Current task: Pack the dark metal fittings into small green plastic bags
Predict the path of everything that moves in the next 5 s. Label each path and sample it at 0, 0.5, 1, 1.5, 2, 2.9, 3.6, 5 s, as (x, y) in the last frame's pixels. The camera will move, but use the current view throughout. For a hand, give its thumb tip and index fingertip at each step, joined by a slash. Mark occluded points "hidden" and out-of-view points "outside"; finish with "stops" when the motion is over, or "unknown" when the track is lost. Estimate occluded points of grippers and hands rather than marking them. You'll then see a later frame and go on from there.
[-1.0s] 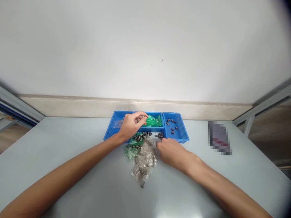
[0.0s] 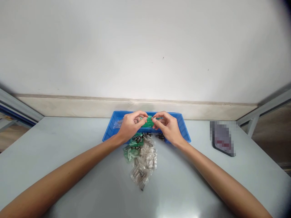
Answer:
left hand: (147, 118)/(147, 118) (148, 118)/(147, 118) (147, 118)/(148, 118) (147, 118)/(149, 118) (147, 119)/(148, 118) (141, 123)/(151, 119) (141, 122)/(152, 122) (141, 123)/(153, 121)

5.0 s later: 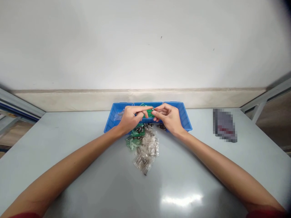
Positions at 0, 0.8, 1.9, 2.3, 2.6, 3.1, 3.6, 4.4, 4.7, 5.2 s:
left hand: (141, 114)/(153, 110) (141, 114)/(152, 110) (141, 115)/(152, 110) (146, 113)/(152, 111) (149, 111)/(150, 112) stops

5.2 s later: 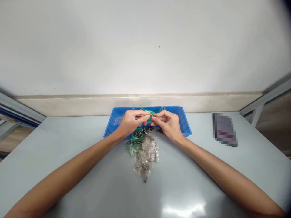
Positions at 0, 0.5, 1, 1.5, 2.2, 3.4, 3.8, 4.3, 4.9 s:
left hand: (150, 117)/(151, 119) (149, 116)/(151, 119) (150, 117)/(152, 119) (150, 117)/(152, 118) (149, 116)/(152, 116) (149, 116)/(151, 118) (148, 114)/(149, 114) (149, 114)/(149, 115) (142, 105)/(144, 118)

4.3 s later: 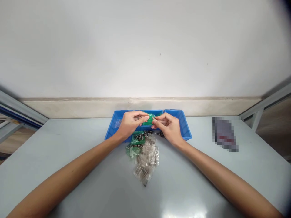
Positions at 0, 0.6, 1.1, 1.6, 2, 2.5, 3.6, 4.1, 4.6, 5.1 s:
left hand: (149, 118)/(149, 118) (143, 109)/(145, 121) (149, 117)/(147, 119) (147, 114)/(143, 121) (145, 111)/(140, 125) (150, 118)/(148, 117) (148, 116)/(148, 115) (148, 116)/(148, 116) (149, 118)/(149, 117) (151, 119)/(151, 120)

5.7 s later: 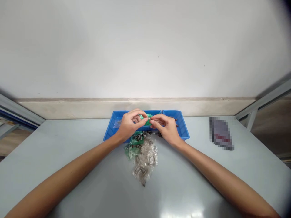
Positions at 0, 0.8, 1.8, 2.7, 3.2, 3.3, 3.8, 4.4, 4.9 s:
dark metal fitting: (151, 119) (152, 118) (152, 119) (154, 114) (173, 118) (173, 121) (174, 125) stops
dark metal fitting: hidden hidden hidden hidden hidden hidden hidden (146, 134) (151, 120)
left hand: (147, 119)/(146, 119) (145, 117)/(144, 116) (148, 119)/(145, 118) (147, 116)/(147, 116) (146, 114)/(147, 118) (145, 114)/(147, 118) (145, 114)/(146, 119) (145, 113)/(146, 117) (145, 114)/(146, 111)
right hand: (151, 121)/(151, 120) (152, 120)/(152, 121) (151, 121)/(150, 120) (156, 114)/(156, 114) (176, 119)/(174, 121) (176, 120)/(174, 123) (176, 112)/(175, 115) (149, 138)/(148, 140) (151, 122)/(150, 123)

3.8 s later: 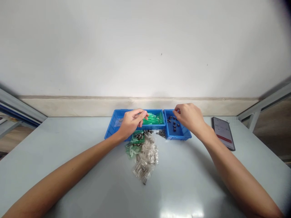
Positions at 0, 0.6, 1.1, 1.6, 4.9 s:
dark metal fitting: hidden (147, 133) (152, 118) (153, 117) hidden
left hand: (147, 112)/(148, 117) (146, 112)/(147, 116) (146, 113)/(147, 110) (151, 120)/(151, 116) (150, 119)/(150, 117)
right hand: (177, 111)/(176, 114) (150, 137)/(149, 139) (152, 120)/(152, 121) (154, 116)/(154, 119) unknown

